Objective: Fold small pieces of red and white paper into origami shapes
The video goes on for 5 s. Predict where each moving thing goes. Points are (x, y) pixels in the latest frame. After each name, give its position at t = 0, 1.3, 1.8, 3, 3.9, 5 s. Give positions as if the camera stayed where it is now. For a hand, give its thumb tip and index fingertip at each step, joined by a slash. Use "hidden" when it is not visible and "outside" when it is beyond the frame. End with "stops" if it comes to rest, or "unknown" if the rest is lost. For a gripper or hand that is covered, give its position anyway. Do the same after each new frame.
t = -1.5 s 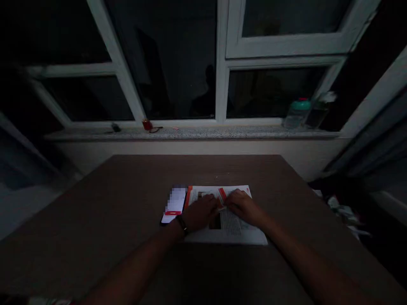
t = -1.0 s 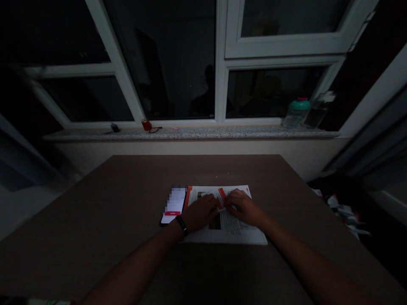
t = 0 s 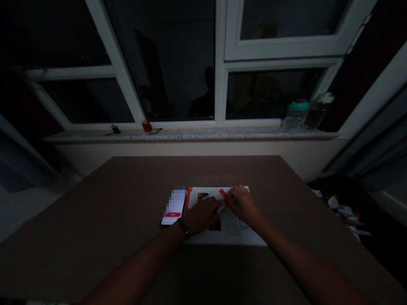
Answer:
left hand: (219, 215)/(223, 207) (219, 228)/(224, 216) (220, 230)/(223, 219) (219, 229)/(223, 210) (219, 229)/(226, 211) (217, 226)/(224, 214)
right hand: (227, 199)/(229, 200) (227, 207)/(219, 198) (225, 208)/(219, 198) (224, 214)/(219, 196) (225, 207)/(219, 196) (226, 207)/(218, 198)

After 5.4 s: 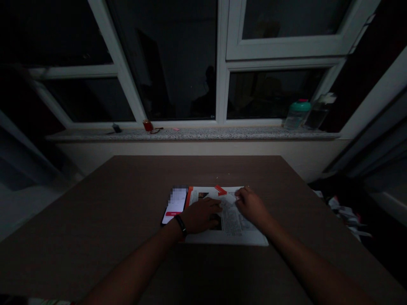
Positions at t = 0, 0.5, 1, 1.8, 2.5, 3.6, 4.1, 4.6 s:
left hand: (216, 225)/(223, 213) (216, 224)/(224, 213) (217, 224)/(225, 213) (217, 221)/(221, 217) stops
right hand: (240, 200)/(237, 197) (229, 203)/(231, 204) (227, 208)/(229, 208) (228, 206)/(231, 207) (229, 204)/(232, 206) (231, 200)/(233, 203) (228, 210)/(227, 212) (234, 199)/(233, 202)

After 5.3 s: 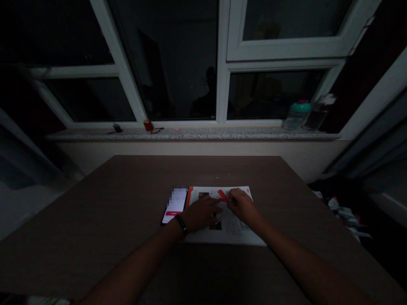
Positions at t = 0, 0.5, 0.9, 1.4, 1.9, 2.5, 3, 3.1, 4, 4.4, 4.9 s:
right hand: (231, 201)/(232, 203) (228, 206)/(229, 207) (232, 198)/(232, 202) (230, 199)/(232, 201) (228, 205)/(231, 205) (227, 207)/(231, 207) (230, 202)/(232, 203) (229, 204)/(231, 205) (226, 209)/(228, 210) stops

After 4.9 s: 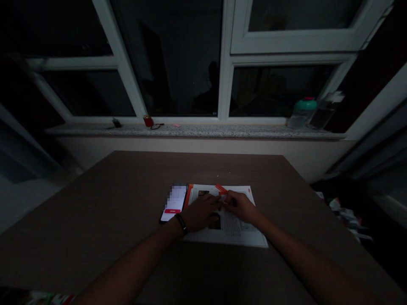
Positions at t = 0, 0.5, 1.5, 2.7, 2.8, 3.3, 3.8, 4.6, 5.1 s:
right hand: (224, 206)/(228, 206) (224, 210)/(228, 210) (227, 207)/(228, 210) (228, 206)/(228, 207) (229, 201)/(228, 203) (229, 197)/(230, 200) (230, 196)/(230, 201) (237, 196)/(235, 196) (240, 197)/(235, 197)

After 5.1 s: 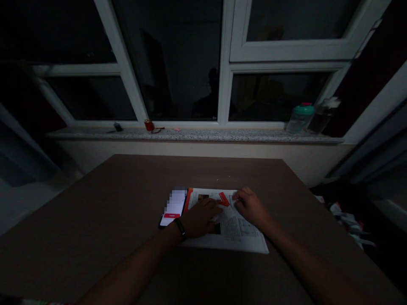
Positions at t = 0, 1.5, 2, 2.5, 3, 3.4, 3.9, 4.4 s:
folded red and white paper: (222, 205) (215, 212) (216, 214) (218, 215) (218, 206) (220, 199) (220, 208) (219, 210)
left hand: (213, 223)/(224, 212) (209, 210)/(212, 200) (209, 210)/(209, 203) (212, 209)/(207, 207) (207, 200)/(209, 200) (208, 205)/(211, 206) (214, 219)/(221, 215) (217, 219)/(221, 210)
right hand: (240, 202)/(236, 202) (226, 220)/(221, 216) (224, 227)/(221, 223) (225, 221)/(219, 206) (228, 207)/(225, 192) (230, 205)/(227, 192) (226, 215)/(221, 211) (225, 213)/(221, 211)

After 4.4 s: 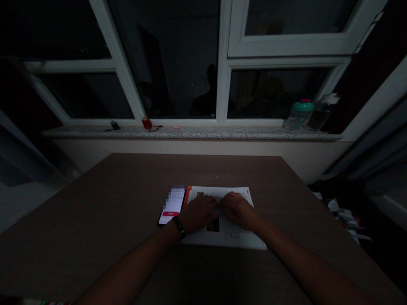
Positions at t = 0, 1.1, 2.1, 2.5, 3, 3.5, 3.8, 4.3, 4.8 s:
left hand: (216, 217)/(219, 208) (213, 218)/(220, 208) (215, 222)/(217, 210) (215, 221)/(216, 212) (214, 221)/(216, 211) (213, 221)/(216, 212) (215, 221)/(220, 212) (216, 224)/(219, 219) (216, 224)/(219, 219)
right hand: (223, 211)/(219, 208) (228, 203)/(227, 201) (225, 213)/(218, 206) (226, 211)/(218, 207) (229, 212)/(218, 209) (228, 212)/(217, 210) (227, 212)/(219, 211) (227, 207)/(218, 200) (227, 208)/(217, 201)

